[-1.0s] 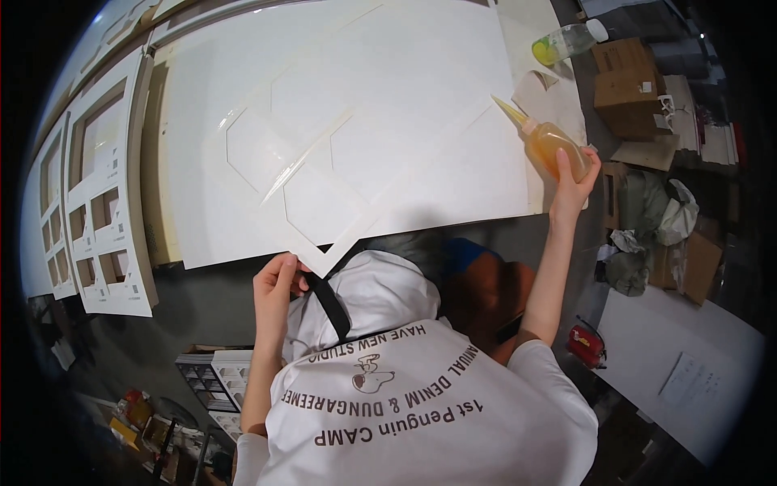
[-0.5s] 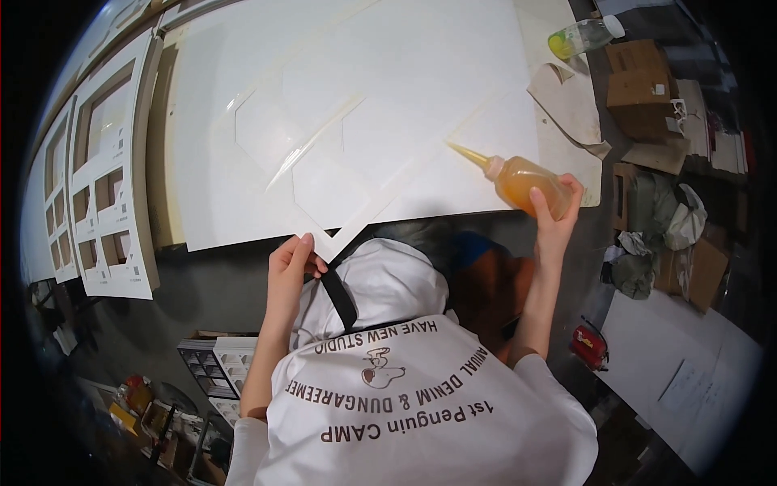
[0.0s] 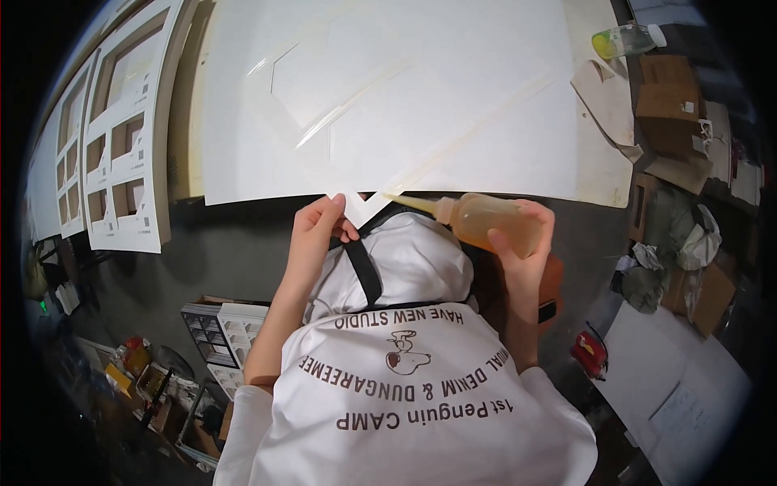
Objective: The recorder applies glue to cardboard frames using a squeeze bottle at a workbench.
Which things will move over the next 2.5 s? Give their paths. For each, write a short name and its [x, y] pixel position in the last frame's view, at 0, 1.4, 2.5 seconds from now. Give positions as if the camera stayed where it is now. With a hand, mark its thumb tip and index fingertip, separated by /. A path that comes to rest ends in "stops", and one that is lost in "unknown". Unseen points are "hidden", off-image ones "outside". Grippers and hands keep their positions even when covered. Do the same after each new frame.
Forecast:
amber glue squeeze bottle: [488, 221] outside [399, 104]
white die-cut cardboard frame sheet: [391, 78] [402, 105] [405, 111]
left hand: [340, 194]/[361, 206] [305, 210]/[339, 211] [309, 206]/[342, 202]
right hand: [490, 232]/[521, 211] outside [410, 107]/[416, 67]

